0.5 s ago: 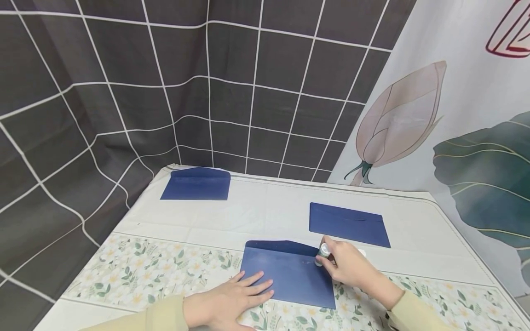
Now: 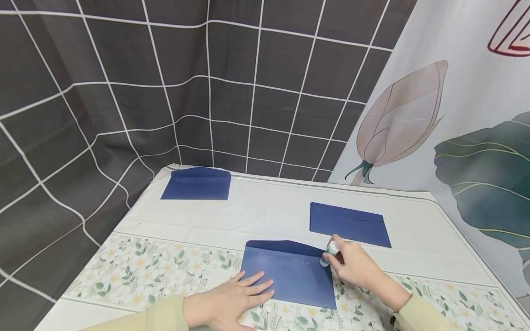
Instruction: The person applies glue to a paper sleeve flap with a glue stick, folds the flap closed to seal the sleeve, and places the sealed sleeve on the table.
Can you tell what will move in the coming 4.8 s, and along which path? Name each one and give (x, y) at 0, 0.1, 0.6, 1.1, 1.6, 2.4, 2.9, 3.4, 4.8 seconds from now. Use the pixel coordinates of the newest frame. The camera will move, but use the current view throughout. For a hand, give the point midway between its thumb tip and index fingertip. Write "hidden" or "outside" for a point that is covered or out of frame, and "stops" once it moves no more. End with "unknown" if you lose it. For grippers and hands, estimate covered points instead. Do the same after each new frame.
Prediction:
white and green glue stick: (330, 253) (331, 252) (323, 248) (282, 241) (259, 240) (250, 241) (254, 243) (247, 239) (265, 242)
right hand: (330, 249) (330, 249) (322, 248) (281, 243) (258, 243) (250, 244) (255, 245) (247, 243) (264, 245)

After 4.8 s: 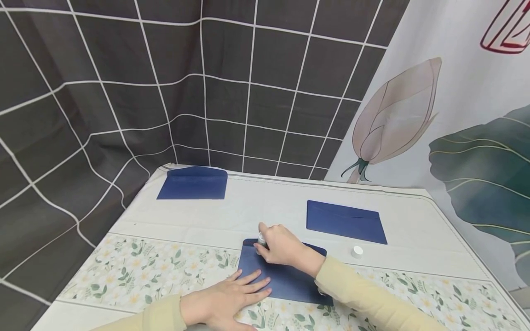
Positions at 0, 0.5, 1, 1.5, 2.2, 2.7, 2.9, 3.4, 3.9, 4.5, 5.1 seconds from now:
white and green glue stick: (262, 241) (274, 244) (286, 245) (296, 249) (314, 251) (324, 252) (326, 253) (324, 254) (320, 253) (295, 249) (284, 252)
right hand: (261, 244) (273, 244) (285, 247) (295, 249) (313, 247) (323, 252) (326, 252) (323, 255) (319, 254) (293, 251) (283, 255)

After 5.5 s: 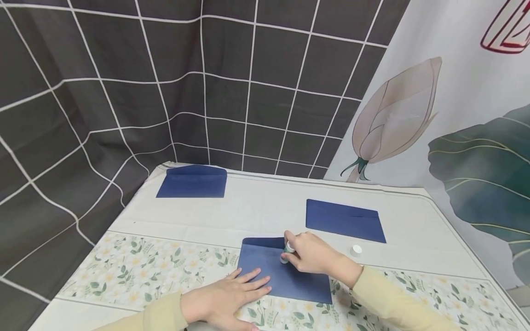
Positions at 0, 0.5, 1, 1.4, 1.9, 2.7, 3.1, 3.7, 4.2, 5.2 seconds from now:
white and green glue stick: (288, 251) (295, 253) (302, 238) (300, 220) (295, 225) (294, 238) (293, 242) stops
right hand: (287, 253) (295, 256) (304, 241) (303, 222) (298, 224) (297, 236) (296, 242) (298, 245) stops

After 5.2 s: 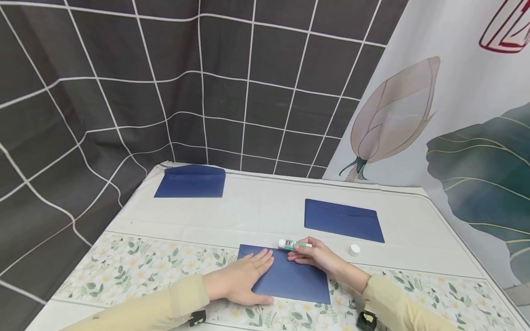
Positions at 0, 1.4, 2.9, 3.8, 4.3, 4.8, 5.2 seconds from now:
white and green glue stick: (294, 245) (297, 245) (301, 243) (308, 236) (315, 244) (308, 264) (303, 274)
blue paper envelope: (282, 273) (281, 274) (282, 275) (280, 268) (283, 241) (303, 209) (324, 202)
left hand: (277, 281) (252, 273) (249, 264) (249, 250) (251, 221) (273, 192) (296, 186)
right hand: (297, 248) (300, 247) (306, 243) (313, 237) (319, 245) (312, 267) (307, 276)

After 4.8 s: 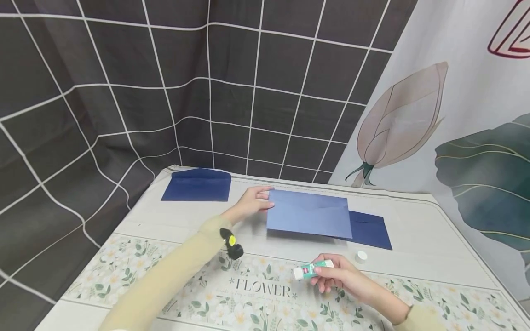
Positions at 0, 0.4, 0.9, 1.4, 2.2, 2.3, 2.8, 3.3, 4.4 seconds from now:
white and green glue stick: (313, 269) (308, 280) (305, 289) (304, 292) stops
blue paper envelope: (309, 213) (330, 207) (340, 214) (348, 217) (348, 221) stops
left hand: (278, 196) (302, 190) (313, 195) (318, 203) (308, 204) (300, 202) (230, 183) (176, 186) (169, 195)
right hand: (318, 272) (313, 281) (311, 291) stops

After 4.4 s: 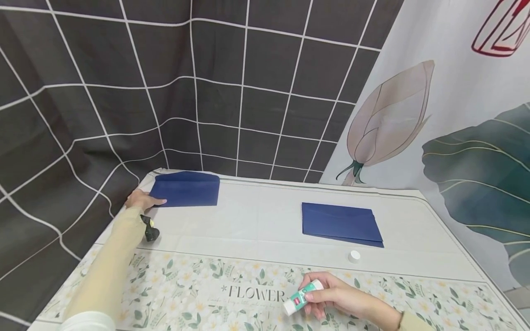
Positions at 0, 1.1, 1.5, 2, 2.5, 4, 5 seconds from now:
white and green glue stick: (303, 297) (309, 292) (312, 287) (315, 287) (315, 288) (314, 258) (274, 234)
blue paper envelope: (185, 189) (223, 197) (249, 224) (268, 246) (271, 264) (273, 270) (273, 270)
left hand: (155, 200) (188, 200) (212, 222) (228, 245) (232, 266) (263, 308) unknown
right hand: (308, 298) (313, 293) (316, 288) (319, 288) (320, 289) (317, 260) (274, 233)

